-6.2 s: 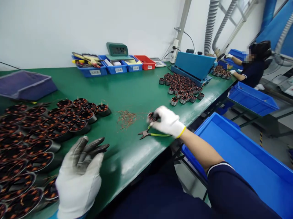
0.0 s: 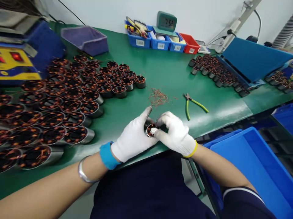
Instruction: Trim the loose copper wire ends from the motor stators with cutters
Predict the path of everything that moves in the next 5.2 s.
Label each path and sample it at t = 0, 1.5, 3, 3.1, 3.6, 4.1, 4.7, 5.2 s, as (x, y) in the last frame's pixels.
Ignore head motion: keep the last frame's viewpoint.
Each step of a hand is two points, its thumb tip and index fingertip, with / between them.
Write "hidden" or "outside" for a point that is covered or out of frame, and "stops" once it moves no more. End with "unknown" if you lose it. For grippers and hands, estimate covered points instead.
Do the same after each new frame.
left hand: (159, 134)/(149, 107) (156, 136)/(149, 108) (156, 137)/(151, 109) (155, 137)/(151, 109) (153, 137)/(152, 125) (145, 133)/(144, 134) (132, 134)/(133, 133) (143, 125)/(147, 126)
right hand: (154, 131)/(158, 128) (159, 125)/(160, 129) (171, 129)/(165, 125) (172, 131)/(167, 118) (157, 140)/(156, 129) (154, 137)/(153, 119) (155, 135)/(156, 120) (156, 135)/(156, 120)

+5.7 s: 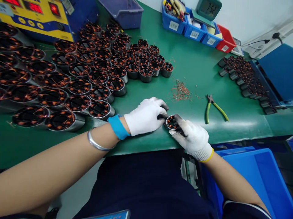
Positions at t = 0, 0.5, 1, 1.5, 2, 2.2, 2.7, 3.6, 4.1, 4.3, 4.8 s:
copper-wound motor stator: (173, 123) (173, 123) (173, 123) (171, 123) (169, 123) (169, 125) (167, 128) (172, 129) (170, 129) stops
left hand: (165, 119)/(166, 119) (159, 119)/(166, 112) (161, 116)/(170, 104) (167, 119)/(172, 108) (170, 129)/(176, 116) (171, 130)/(174, 118) (173, 131)/(173, 125) (172, 129)/(174, 129) (172, 128)/(174, 128) (172, 128)/(174, 129) (172, 132)/(177, 115)
right hand: (172, 131)/(176, 116) (172, 131)/(176, 116) (172, 130)/(176, 115) (172, 131)/(175, 115) (177, 129)/(177, 117) (178, 130)/(175, 123) (183, 132)/(178, 128) (180, 140)/(174, 129) (194, 124)/(191, 125) (189, 134)/(182, 122) (173, 132)/(174, 135)

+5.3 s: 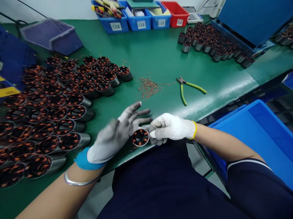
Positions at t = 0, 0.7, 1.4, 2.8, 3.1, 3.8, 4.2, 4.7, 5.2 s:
green-handled wire cutters: (186, 87) (186, 87) (186, 87) (186, 87) (183, 87) (186, 84) (153, 120) (158, 116) (172, 102)
copper-wound motor stator: (141, 137) (145, 131) (143, 129) (138, 121) (132, 117) (130, 112) (130, 111) (131, 116) (148, 126)
right hand: (149, 137)/(152, 138) (155, 128)/(156, 130) (154, 128)/(157, 130) (174, 102)/(174, 97) (181, 104)/(194, 80) (182, 101)/(178, 85) (159, 134)/(152, 124) (163, 126)/(159, 118) (149, 127)/(147, 111)

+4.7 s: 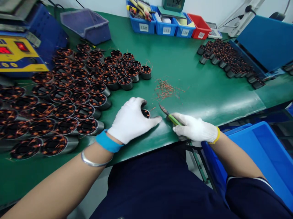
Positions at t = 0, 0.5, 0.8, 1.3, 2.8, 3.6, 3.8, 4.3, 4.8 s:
green-handled wire cutters: (172, 119) (191, 109) stops
copper-wound motor stator: (145, 114) (161, 127) (168, 121) (168, 121) (158, 129) stops
left hand: (157, 116)/(147, 107) (165, 129)/(165, 118) (157, 120)/(151, 126) (137, 98)/(139, 108) (147, 104)/(145, 107) (157, 120)/(151, 122) (143, 102)/(139, 104) (165, 131)/(147, 101) (165, 131)/(147, 101)
right hand: (174, 129)/(170, 121) (164, 128)/(162, 112) (169, 124)/(167, 109) (168, 126)/(167, 110) (156, 139)/(161, 125) (155, 139)/(158, 125) (155, 142)/(159, 124) (159, 112)/(158, 114) (171, 99)/(168, 96)

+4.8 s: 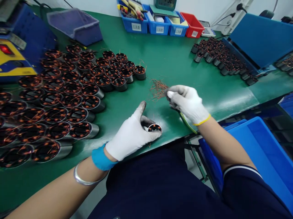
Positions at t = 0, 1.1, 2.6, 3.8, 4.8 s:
green-handled wire cutters: (183, 118) (175, 113) (161, 114) (203, 100) (203, 100)
copper-wound motor stator: (154, 130) (155, 130) (153, 131) (216, 86) (219, 79)
copper-wound motor stator: (92, 103) (92, 103) (92, 103) hidden (154, 125)
left hand: (161, 131)/(142, 102) (158, 122)/(150, 104) (157, 123)/(151, 102) (120, 109)/(112, 102) (156, 134)/(142, 99)
right hand: (165, 99)/(163, 96) (183, 117)/(174, 102) (170, 113)/(166, 104) (209, 86)/(212, 87) (152, 126)/(157, 117)

